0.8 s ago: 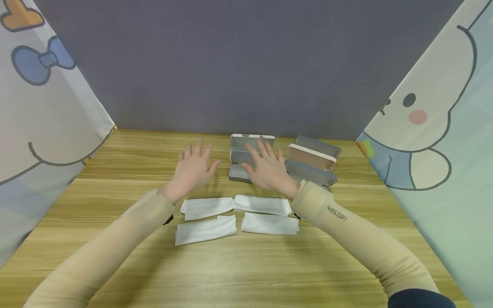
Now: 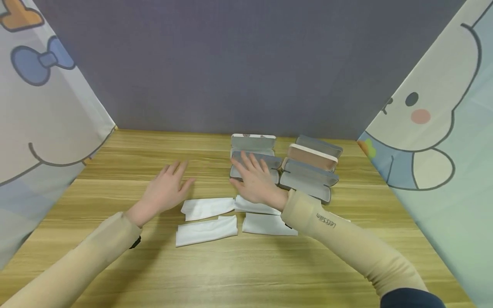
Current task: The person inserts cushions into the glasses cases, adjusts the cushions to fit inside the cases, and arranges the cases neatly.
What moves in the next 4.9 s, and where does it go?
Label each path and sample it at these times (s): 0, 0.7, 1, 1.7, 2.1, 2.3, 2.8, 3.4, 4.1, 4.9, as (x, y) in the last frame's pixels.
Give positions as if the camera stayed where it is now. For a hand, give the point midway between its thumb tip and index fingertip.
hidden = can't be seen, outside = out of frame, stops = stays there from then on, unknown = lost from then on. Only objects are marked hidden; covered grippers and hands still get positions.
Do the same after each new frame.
folded white cloth: (210, 207) (210, 207) (210, 207) (210, 207) (208, 208) (207, 208) (207, 208) (207, 208) (207, 204) (215, 192)
left hand: (185, 172) (184, 193) (184, 198) (183, 204) (182, 206) (182, 207) (182, 209) (182, 211) (183, 210) (191, 196)

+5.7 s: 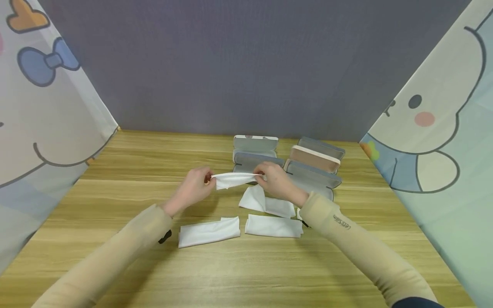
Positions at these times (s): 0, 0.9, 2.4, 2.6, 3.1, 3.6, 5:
folded white cloth: (234, 180) (245, 175) (256, 172) stops
left hand: (211, 181) (220, 174) (236, 169) (235, 171) (234, 172) (233, 173) (236, 167)
right hand: (253, 178) (263, 173) (275, 173) (273, 174) (271, 178) (271, 179) (281, 174)

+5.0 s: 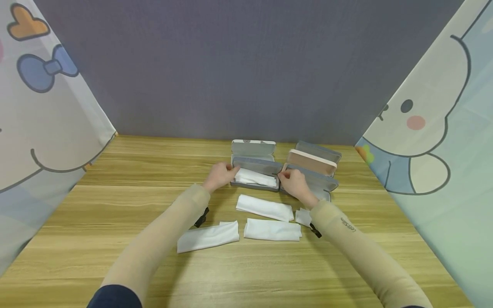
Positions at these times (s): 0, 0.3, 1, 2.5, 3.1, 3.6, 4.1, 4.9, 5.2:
left hand: (235, 170) (234, 168) (230, 162) (228, 162) (228, 162) stops
right hand: (279, 177) (280, 175) (277, 168) (275, 165) (280, 164) (278, 166) (279, 167) (275, 170) (274, 170)

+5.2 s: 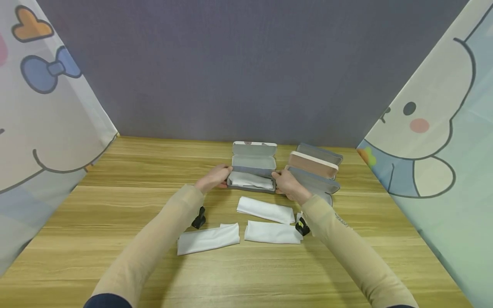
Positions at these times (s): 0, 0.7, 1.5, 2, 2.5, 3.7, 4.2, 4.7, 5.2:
left hand: (229, 167) (229, 168) (228, 169) (228, 170) (228, 171) (227, 174) (227, 178) (227, 178) (221, 178)
right hand: (276, 172) (275, 174) (276, 173) (277, 174) (275, 174) (271, 181) (271, 186) (272, 184) (267, 185)

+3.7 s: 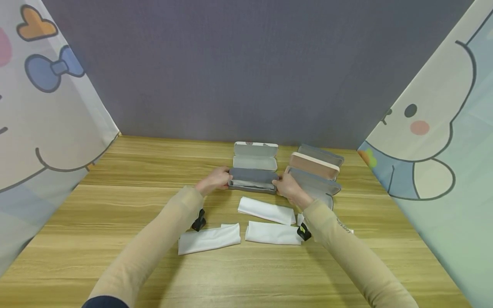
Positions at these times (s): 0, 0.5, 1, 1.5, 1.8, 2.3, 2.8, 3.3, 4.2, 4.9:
gray glasses case: (253, 180) (253, 181) (253, 181) (248, 181) (243, 180) (229, 179) (215, 180) (200, 181) (182, 184) (181, 184)
left hand: (228, 174) (229, 179) (229, 178) (223, 178) (217, 178) (203, 179) (185, 182) (169, 184) (147, 189) (143, 185)
right hand: (273, 181) (272, 187) (273, 185) (268, 186) (262, 186) (250, 182) (235, 181) (219, 181) (201, 181) (200, 179)

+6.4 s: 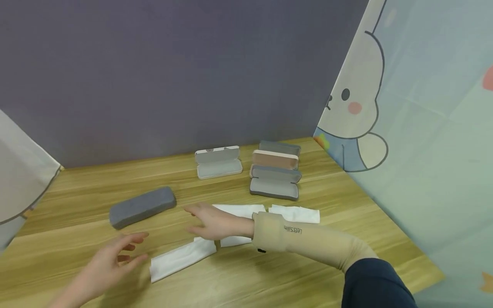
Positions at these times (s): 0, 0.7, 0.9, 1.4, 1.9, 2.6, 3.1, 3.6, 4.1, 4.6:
folded white cloth: (183, 258) (182, 257) (182, 257) (181, 257) (182, 258) (185, 258) (189, 249) (196, 232) (212, 212) (230, 197)
left hand: (141, 252) (155, 273) (155, 275) (153, 278) (153, 280) (156, 276) (160, 266) (169, 245) (185, 222) (204, 202)
right hand: (181, 223) (191, 242) (193, 248) (201, 254) (203, 257) (204, 256) (210, 246) (220, 231) (237, 213) (253, 201)

